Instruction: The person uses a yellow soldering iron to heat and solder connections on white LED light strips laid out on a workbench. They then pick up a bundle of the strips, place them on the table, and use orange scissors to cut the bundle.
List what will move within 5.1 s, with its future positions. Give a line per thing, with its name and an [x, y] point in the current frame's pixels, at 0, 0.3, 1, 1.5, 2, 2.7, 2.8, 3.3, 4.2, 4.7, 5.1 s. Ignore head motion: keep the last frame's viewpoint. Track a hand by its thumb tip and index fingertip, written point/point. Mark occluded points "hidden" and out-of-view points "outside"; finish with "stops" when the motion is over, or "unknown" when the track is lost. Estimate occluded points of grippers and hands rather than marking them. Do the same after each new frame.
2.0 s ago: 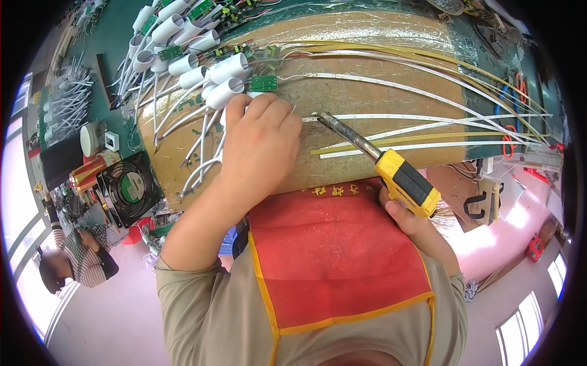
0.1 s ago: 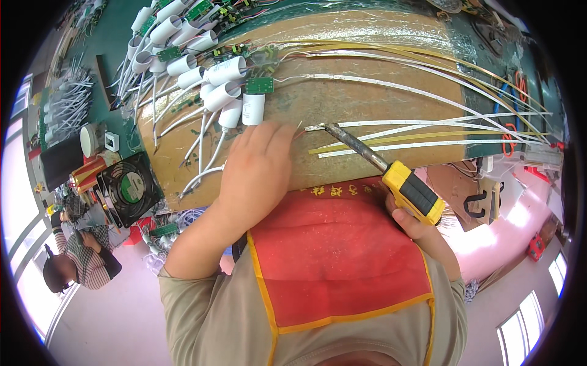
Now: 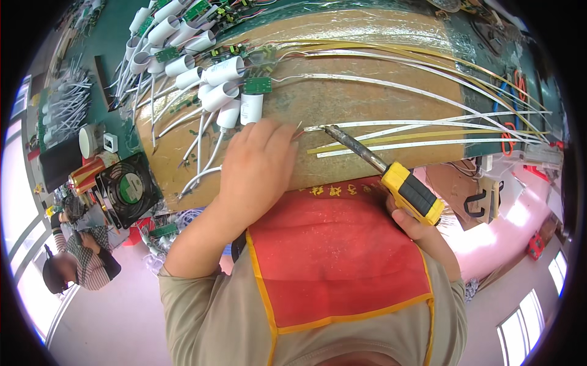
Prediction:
yellow soldering iron: [398, 179] [400, 182] [393, 179] [390, 177] [391, 176] [398, 176] [398, 175] [402, 173] [409, 171] [431, 170] [443, 165]
white LED strip: [431, 123] [432, 123] [432, 123] [432, 122] [431, 123] [432, 123] [432, 123] [432, 123] [432, 123] [436, 118] [435, 97]
driver board with white cap and cable: [225, 166] [225, 165] [226, 164] [227, 163] [227, 165] [228, 164] [228, 164] [227, 164] [224, 165] [237, 162] [249, 160]
left hand: [287, 147]/[292, 127] [291, 143]/[298, 129] [287, 148]/[305, 128] [291, 148]/[305, 127] [292, 149]/[305, 127] [293, 148]/[305, 127] [293, 148]/[305, 127] [291, 149]/[305, 127] [281, 158]/[304, 128] [270, 140]/[301, 109] [279, 83]/[304, 58]
right hand: [389, 213]/[390, 204] [391, 214]/[393, 208] [388, 216]/[385, 192] [385, 214]/[384, 189] [385, 213]/[384, 196] [388, 212]/[387, 195] [388, 211]/[387, 197] [388, 211]/[389, 198] [389, 209]/[390, 200] [415, 207]/[413, 187] [426, 208]/[419, 163]

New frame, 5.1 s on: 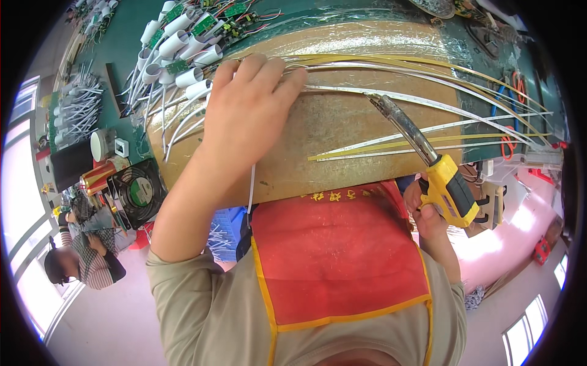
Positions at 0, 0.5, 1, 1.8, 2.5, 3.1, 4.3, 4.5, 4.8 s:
yellow soldering iron: [440, 171] [432, 172] [423, 173] [425, 175] [426, 173] [427, 173] [421, 176] [413, 177] [410, 178]
driver board with white cap and cable: [254, 167] [257, 126] stops
driver board with white cap and cable: [151, 73] [154, 109] [163, 160] [226, 165] [226, 166] [226, 166] [219, 165] stops
left hand: [281, 96]/[304, 72] [182, 64]/[180, 48] [180, 130]/[174, 118] [305, 167]/[310, 159] [310, 169]/[318, 159] [304, 174]/[311, 165] [287, 171]/[294, 155] [278, 178]/[285, 157] [278, 177]/[281, 155]
right hand: [424, 213]/[418, 170] [414, 210]/[413, 190] [406, 211]/[404, 198] [406, 210]/[403, 203] [405, 210]/[405, 198] [406, 211]/[405, 196] [402, 212]/[402, 204] [395, 213]/[396, 207] [390, 214]/[393, 208]

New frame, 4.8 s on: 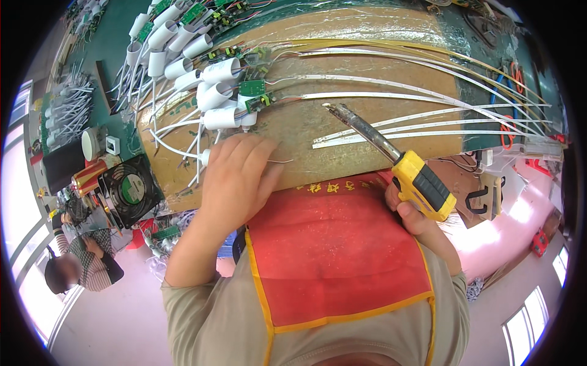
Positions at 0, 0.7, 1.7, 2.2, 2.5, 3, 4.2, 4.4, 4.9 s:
yellow soldering iron: [409, 167] [405, 168] [404, 168] [403, 171] [401, 172] [400, 173] [397, 184] [397, 182] [391, 180]
driver board with white cap and cable: [206, 157] [207, 164] [210, 166] [222, 167] [216, 166] [222, 167] [231, 163] stops
left hand: [272, 168]/[274, 145] [270, 156]/[271, 148] [275, 166]/[275, 160] [285, 158]/[289, 150] [283, 159]/[287, 150] [288, 168]/[295, 163] [298, 142]/[303, 136] stops
right hand: [389, 205]/[392, 198] [387, 208]/[389, 191] [387, 207]/[388, 192] [388, 210]/[388, 198] [386, 211]/[386, 198] [386, 210]/[386, 195] [393, 218]/[391, 196] [392, 218]/[390, 196] [389, 214]/[387, 191]

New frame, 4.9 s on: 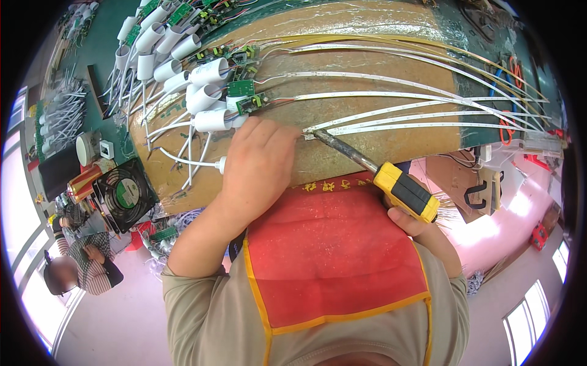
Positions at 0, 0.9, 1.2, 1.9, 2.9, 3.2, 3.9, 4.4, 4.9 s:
right hand: [387, 213]/[384, 189] [386, 213]/[381, 188] [387, 213]/[383, 189] [388, 212]/[392, 203] [387, 211]/[387, 195] [387, 211]/[388, 197] [387, 212]/[385, 190] stops

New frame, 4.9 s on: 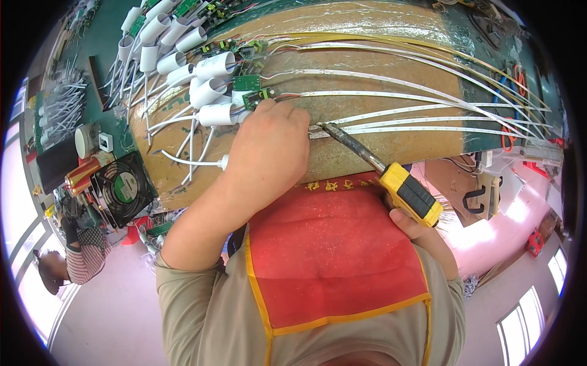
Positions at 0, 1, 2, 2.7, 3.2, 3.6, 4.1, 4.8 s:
right hand: [386, 214]/[385, 193] [386, 213]/[386, 198] [387, 212]/[384, 192] [386, 211]/[386, 197] [388, 212]/[391, 207] stops

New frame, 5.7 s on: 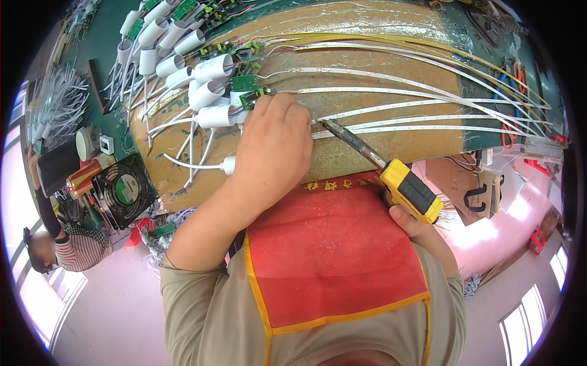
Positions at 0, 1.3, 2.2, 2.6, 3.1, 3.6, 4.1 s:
yellow soldering iron: [395, 175] [409, 170] [422, 165] [420, 165] [417, 169] [405, 176] [400, 180]
white LED strip: [427, 102] [430, 101] [435, 87] stops
driver board with white cap and cable: [229, 166] [229, 168] [199, 124] [235, 161] stops
driver board with white cap and cable: hidden hidden [165, 41] [181, 83] [206, 139] [233, 188] [222, 188]
left hand: [299, 127]/[302, 122] [300, 127]/[302, 123] [285, 89]/[277, 76] [201, 2]/outside [219, 95]/[231, 77] [300, 162]/[308, 149] [288, 162]/[303, 147]
right hand: [385, 210]/[385, 195] [391, 206]/[393, 195] [405, 202]/[402, 178] [403, 201]/[402, 191] [397, 202]/[399, 196] [389, 212]/[391, 204] [388, 213]/[393, 211]

